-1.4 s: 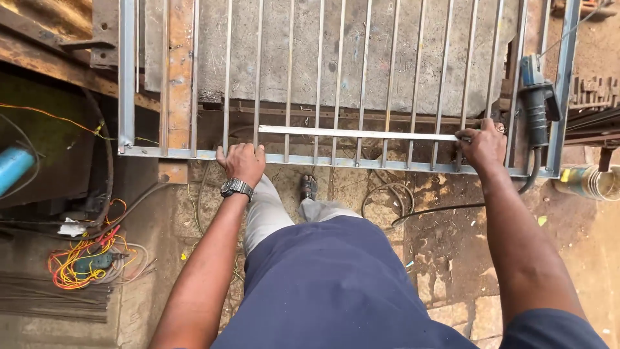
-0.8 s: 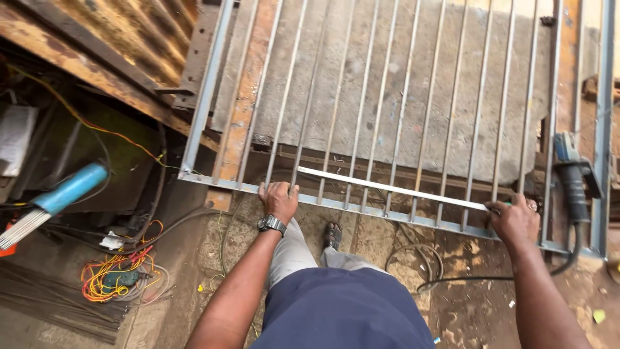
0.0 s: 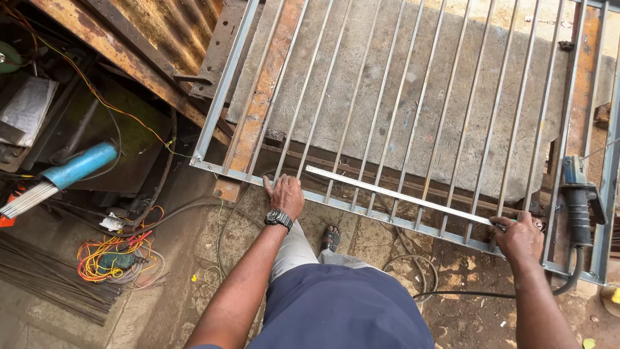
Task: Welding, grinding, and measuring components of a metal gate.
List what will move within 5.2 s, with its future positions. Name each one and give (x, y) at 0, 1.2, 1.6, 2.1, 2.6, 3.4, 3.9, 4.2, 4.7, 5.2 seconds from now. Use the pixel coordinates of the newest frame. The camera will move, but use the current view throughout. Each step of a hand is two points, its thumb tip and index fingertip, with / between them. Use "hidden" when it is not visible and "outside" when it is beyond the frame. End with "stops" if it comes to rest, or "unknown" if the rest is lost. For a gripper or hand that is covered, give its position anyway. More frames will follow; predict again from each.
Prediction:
tape measure with white blade: (407, 198) (402, 190) (404, 192) (404, 192) (416, 194) (435, 194) (434, 201) (437, 203) (436, 208) (431, 207)
left hand: (297, 183)/(295, 183) (302, 178)/(297, 179) (302, 179)/(297, 180) (303, 180)/(298, 181) (302, 185)/(296, 185) (361, 202)/(350, 195) (354, 200)/(349, 200) (348, 198)/(347, 198) (356, 200)/(347, 197) (354, 199)/(348, 203)
right hand: (491, 231)/(494, 221) (495, 224)/(497, 214) (496, 225)/(498, 214) (495, 226)/(498, 215) (501, 229)/(507, 222) (484, 228)/(486, 221) (491, 231)/(494, 224) (495, 229)/(499, 222) stops

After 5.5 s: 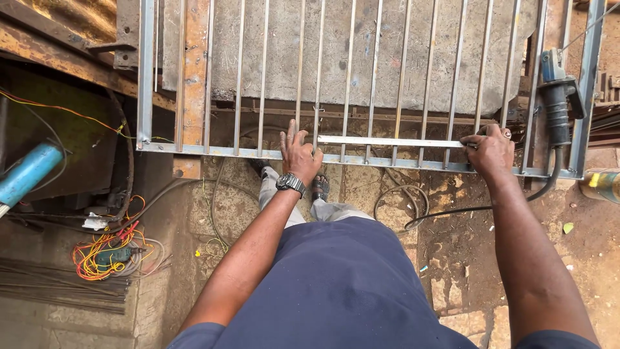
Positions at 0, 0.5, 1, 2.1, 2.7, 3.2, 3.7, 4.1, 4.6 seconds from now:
tape measure with white blade: (397, 142) (397, 141) (360, 121) (343, 126) (415, 127) (409, 143) (408, 145) (407, 153) (401, 155)
left hand: (317, 151)/(312, 156) (317, 150)/(311, 154) (314, 152)/(307, 153) (314, 152)/(307, 154) (322, 148)/(312, 129) (327, 152)/(319, 153) (323, 152)/(319, 154) (325, 157)/(322, 157) (326, 158)/(323, 158)
right hand: (462, 154)/(464, 143) (462, 152)/(464, 140) (423, 137)/(428, 129) (405, 142)/(407, 132) (470, 146)/(473, 134) (461, 160)/(463, 152) (462, 162)/(467, 152) (463, 167)/(465, 158) (457, 168)/(460, 159)

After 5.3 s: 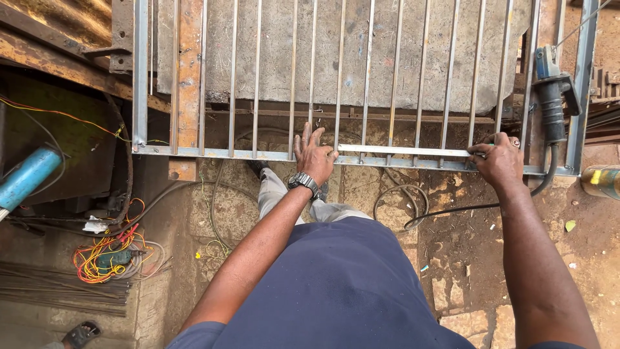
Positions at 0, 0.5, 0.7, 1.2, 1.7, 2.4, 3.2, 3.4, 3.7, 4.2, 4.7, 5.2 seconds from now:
tape measure with white blade: (411, 151) (397, 135) (393, 133) (389, 132) (392, 124) (377, 137) (377, 143) (374, 142) (371, 142) (369, 142) (368, 139) (341, 133)
left hand: (337, 157)/(333, 155) (339, 157)/(335, 157) (339, 157)/(335, 156) (340, 159)/(336, 158) (330, 162)/(326, 157) (292, 157)/(287, 157) (288, 161)/(287, 163) stops
right hand: (470, 162)/(472, 152) (454, 149)/(456, 140) (450, 147)/(452, 136) (445, 146)/(449, 135) (449, 136)/(453, 128) (432, 151)/(434, 143) (434, 151)/(436, 142) (432, 149)/(434, 140) (427, 149)/(429, 140) (424, 148)/(426, 140) (425, 147)/(427, 138) (396, 139)/(398, 131)

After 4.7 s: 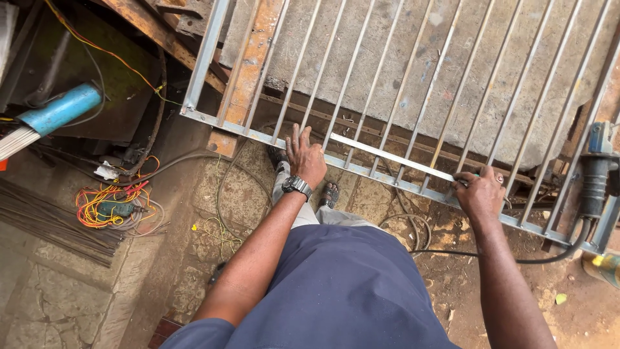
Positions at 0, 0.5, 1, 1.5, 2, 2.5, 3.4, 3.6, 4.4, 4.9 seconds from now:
tape measure with white blade: (399, 160) (377, 145) (378, 146) (375, 146) (379, 144) (330, 136) (344, 126) (339, 125) stops
left hand: (319, 153)/(319, 155) (319, 154)/(318, 155) (321, 156)/(320, 156) (319, 156)/(319, 158) (295, 164)/(285, 152) (260, 138)/(250, 136) (258, 135)/(247, 133) (259, 134)/(249, 132) (259, 125)/(251, 124) (256, 124)/(252, 122)
right hand: (452, 187)/(456, 179) (429, 170)/(433, 163) (429, 172)/(434, 165) (426, 172)/(430, 165) (432, 168)/(440, 158) (403, 161)/(401, 157) (401, 144)/(402, 137) (394, 147)/(396, 139) stops

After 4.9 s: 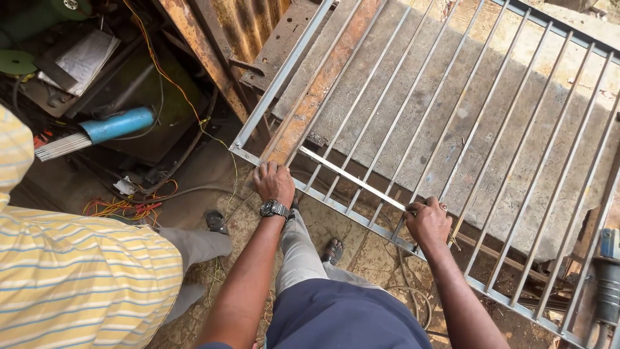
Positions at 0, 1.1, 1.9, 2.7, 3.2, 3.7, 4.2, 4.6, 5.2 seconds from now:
tape measure with white blade: (358, 182) (358, 178) (357, 182) (393, 187) (391, 200) (392, 199) (390, 197) (390, 194) (381, 192)
left hand: (287, 170)/(283, 168) (286, 172)/(279, 172) (286, 173)/(278, 173) (304, 179)/(295, 175) (306, 181)/(301, 182) (307, 180)/(302, 180) stops
right hand: (406, 214)/(409, 209) (407, 207)/(410, 202) (407, 211)/(410, 205) (443, 223)/(448, 217) (439, 237)/(445, 231) (440, 235)/(446, 229) (440, 233)/(445, 227) (441, 224)/(446, 217) (432, 222)/(436, 214)

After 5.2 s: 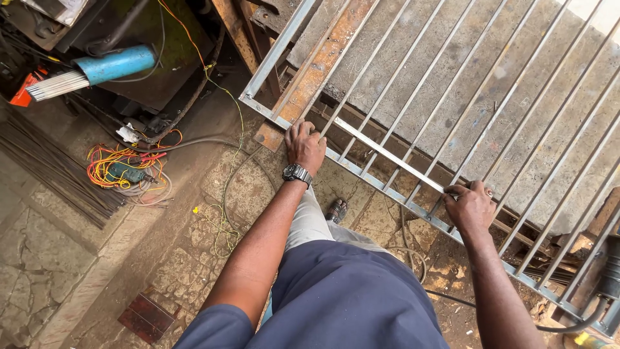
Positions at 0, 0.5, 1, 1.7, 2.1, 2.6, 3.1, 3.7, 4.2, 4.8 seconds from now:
tape measure with white blade: (395, 160) (399, 159) (404, 152) (375, 142) (377, 142) (374, 141) (369, 147) (369, 145) (356, 145) (355, 143)
left hand: (324, 139)/(318, 138) (326, 140)/(320, 138) (325, 142)/(320, 139) (324, 143)/(319, 141) (326, 144)/(320, 141) (322, 142)/(318, 141) (289, 128)/(279, 118) (269, 127)/(270, 126) (278, 130)/(273, 128) (278, 129)/(272, 124)
right hand: (442, 199)/(447, 192) (445, 199)/(451, 193) (448, 196)/(454, 189) (424, 179)/(429, 174) (424, 179)/(430, 173) (423, 177)/(427, 171) (419, 180)/(425, 174) (417, 185)/(422, 178) (405, 182)/(410, 175) (407, 178)/(413, 170)

